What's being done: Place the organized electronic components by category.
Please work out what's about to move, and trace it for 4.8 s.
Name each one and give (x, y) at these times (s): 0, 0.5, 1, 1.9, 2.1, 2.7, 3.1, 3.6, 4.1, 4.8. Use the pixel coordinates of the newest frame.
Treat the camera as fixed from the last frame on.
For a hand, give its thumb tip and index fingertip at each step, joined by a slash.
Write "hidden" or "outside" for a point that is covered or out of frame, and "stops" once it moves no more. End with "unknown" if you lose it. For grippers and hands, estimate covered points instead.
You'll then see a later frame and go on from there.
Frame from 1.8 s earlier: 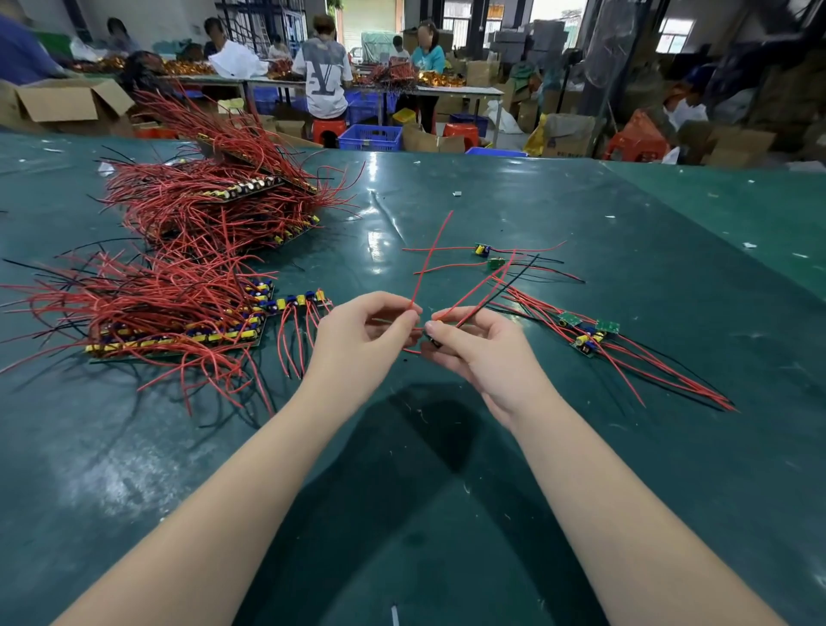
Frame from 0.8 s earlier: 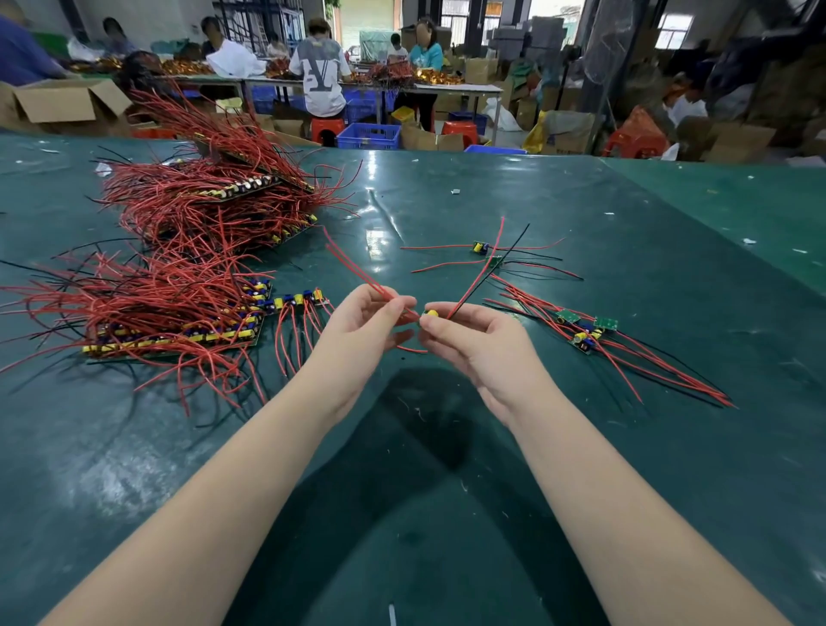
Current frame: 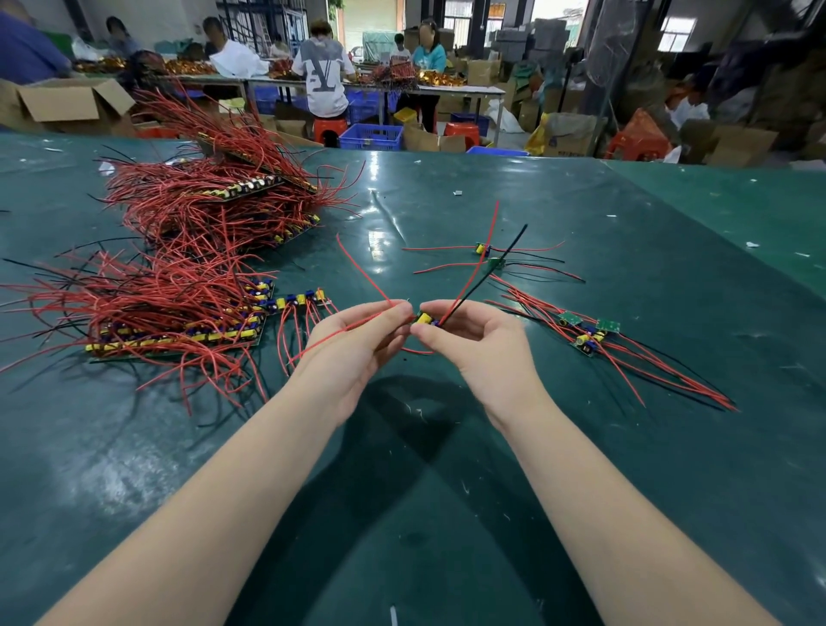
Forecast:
small circuit board with red and black wires: (426, 320) (426, 320) (436, 328) (448, 322) (446, 325) (451, 349) (453, 350) (445, 345) (449, 339) (449, 346)
left hand: (408, 309)/(410, 305) (403, 308)/(412, 301) (405, 311)/(409, 307) (385, 285)/(409, 298) (379, 286)/(398, 293) (385, 290)/(406, 298) (389, 286)/(409, 295) (405, 305)/(416, 305) (378, 279)/(402, 278) (366, 276)/(388, 267)
right hand: (413, 332)/(421, 311) (421, 329)/(422, 313) (439, 331)/(432, 320) (441, 336)/(442, 315) (440, 338)/(440, 318) (423, 338)/(422, 336) (424, 331)/(425, 334) (419, 324)/(417, 329) (426, 316)/(423, 323) (428, 329)/(425, 334)

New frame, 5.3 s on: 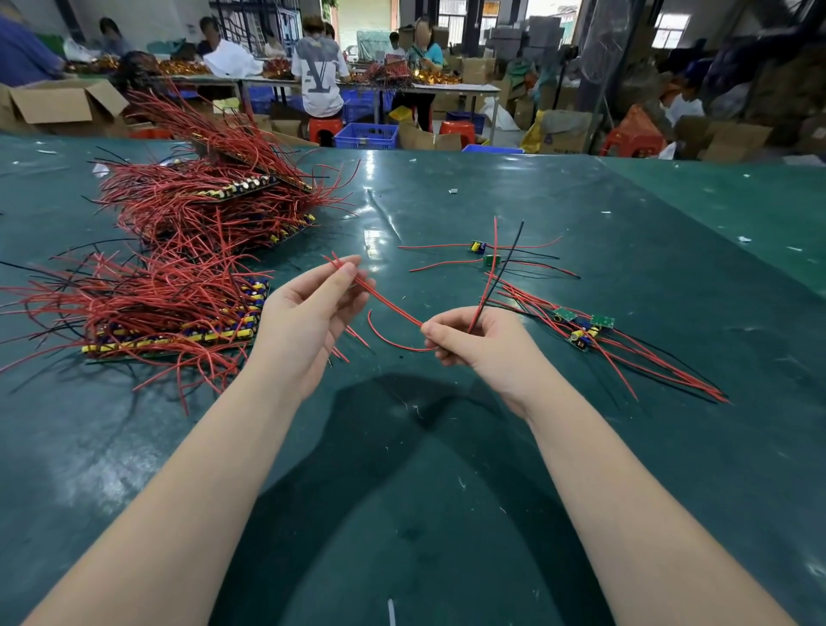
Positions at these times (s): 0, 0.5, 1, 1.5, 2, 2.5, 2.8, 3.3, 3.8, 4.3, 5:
small circuit board with red and black wires: (445, 343) (447, 339) (445, 339) (448, 341) (449, 336) (439, 310) (438, 310) (424, 310) (415, 317) (410, 320) (422, 314)
left hand: (350, 266)/(363, 261) (334, 259)/(338, 261) (336, 274)/(342, 274) (334, 269)/(339, 269) (335, 271)/(337, 272) (318, 257)/(318, 260) (333, 265)/(339, 266) (389, 301)/(397, 294) (395, 305)/(399, 298) (387, 307)/(389, 292) (381, 303)/(375, 294)
right hand: (423, 329)/(421, 332) (424, 325)/(422, 328) (420, 327)/(417, 330) (424, 328)/(422, 331) (428, 320)/(424, 324) (445, 310)/(433, 300) (444, 311)/(435, 298) (432, 315)/(424, 301) (419, 323)/(413, 309) (412, 326)/(409, 312) (425, 319)/(418, 308)

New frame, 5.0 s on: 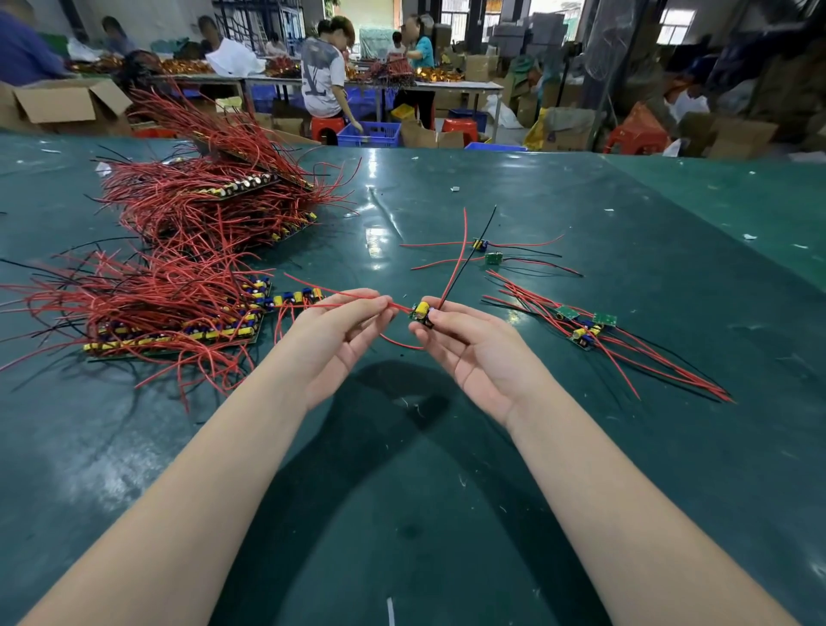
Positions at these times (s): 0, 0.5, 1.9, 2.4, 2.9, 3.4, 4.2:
left hand: (381, 301)/(375, 292) (376, 292)/(378, 288) (341, 294)/(340, 282) (315, 282)/(322, 284) (314, 276)/(330, 278) (409, 320)/(416, 318) (400, 302)/(401, 302)

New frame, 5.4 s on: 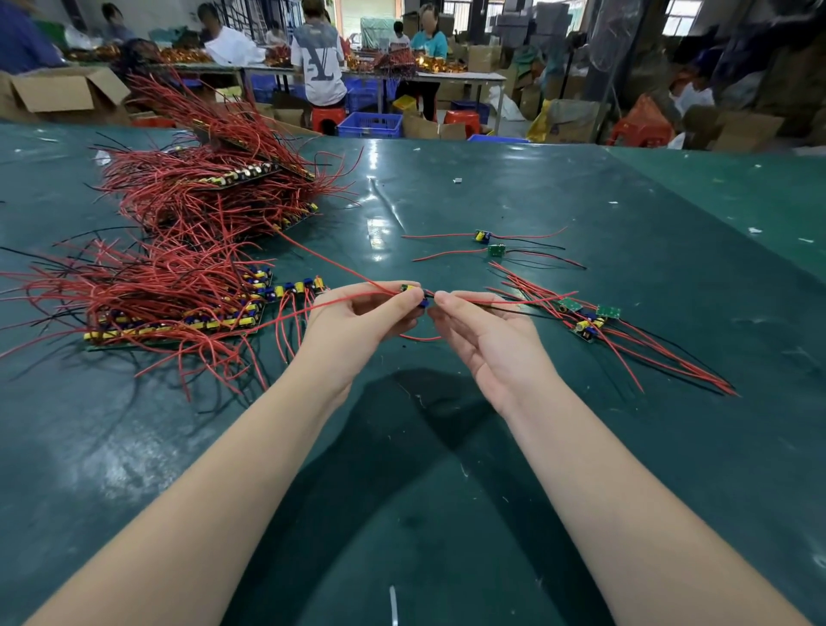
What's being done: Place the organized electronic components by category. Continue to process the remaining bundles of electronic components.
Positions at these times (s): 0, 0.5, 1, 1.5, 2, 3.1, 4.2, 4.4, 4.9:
small circuit board with red and black wires: (421, 298) (410, 297) (407, 299) (379, 288) (393, 292) (432, 288) (427, 294) (433, 292) (435, 292)
left hand: (416, 295)/(419, 291) (403, 293)/(410, 292) (400, 292)/(408, 292) (374, 282)/(379, 286) (389, 287)/(398, 289) (395, 284)/(405, 271) (359, 263)/(370, 261) (360, 262)/(373, 261) (333, 252)/(343, 252)
right hand: (435, 300)/(446, 297) (453, 285)/(449, 282) (473, 281)/(457, 275) (472, 284)/(472, 276) (503, 268)/(492, 272) (440, 284)/(432, 291) stops

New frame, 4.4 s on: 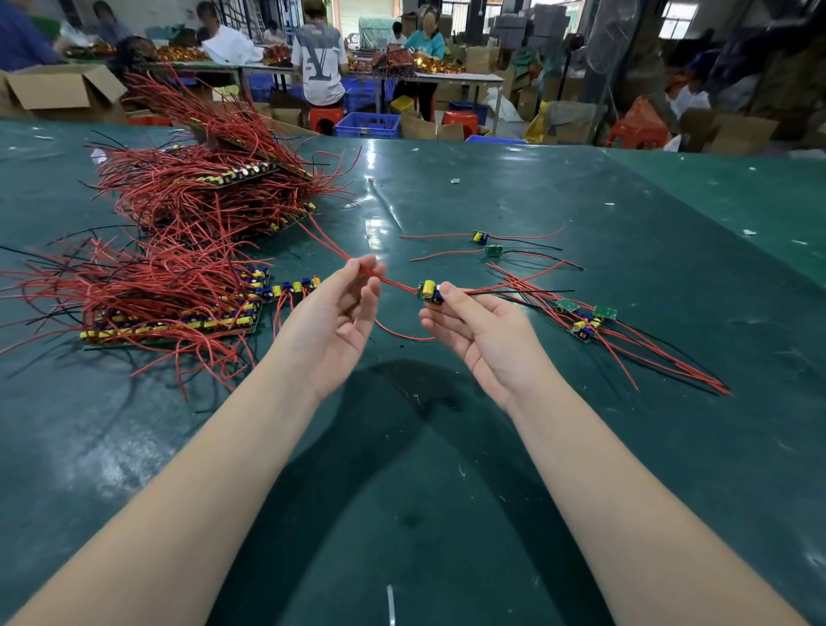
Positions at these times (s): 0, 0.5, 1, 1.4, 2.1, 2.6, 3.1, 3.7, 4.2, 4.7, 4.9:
left hand: (359, 262)/(371, 261) (331, 251)/(341, 252) (321, 251)/(329, 250) (312, 249)/(321, 258) (328, 255)/(348, 267) (387, 278)/(400, 276) (382, 281)/(396, 283) (356, 267)/(379, 272) (342, 288)/(375, 303) (355, 260)/(382, 268) (371, 274)/(375, 270)

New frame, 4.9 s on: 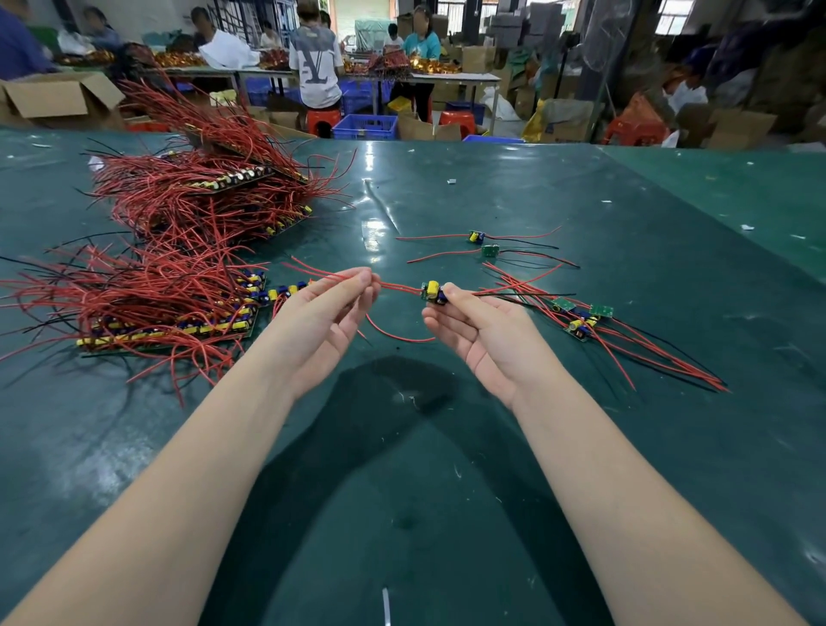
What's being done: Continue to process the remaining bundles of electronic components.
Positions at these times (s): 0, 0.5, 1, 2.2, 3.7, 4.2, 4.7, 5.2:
small circuit board with red and black wires: (434, 292) (430, 297) (429, 298) (414, 287) (428, 303) (421, 303) (415, 299) (410, 311)
left hand: (364, 277)/(368, 273) (345, 276)/(351, 269) (333, 276)/(342, 278) (289, 277)/(298, 277) (296, 272)/(313, 270) (403, 300)/(415, 302) (393, 295)/(402, 294) (394, 305)/(403, 303)
right hand: (441, 288)/(432, 294) (437, 293)/(427, 299) (438, 294)/(430, 300) (518, 275)/(486, 286) (436, 300)/(427, 302) (433, 304)/(426, 301) (433, 301)/(423, 300) (416, 317)/(415, 315)

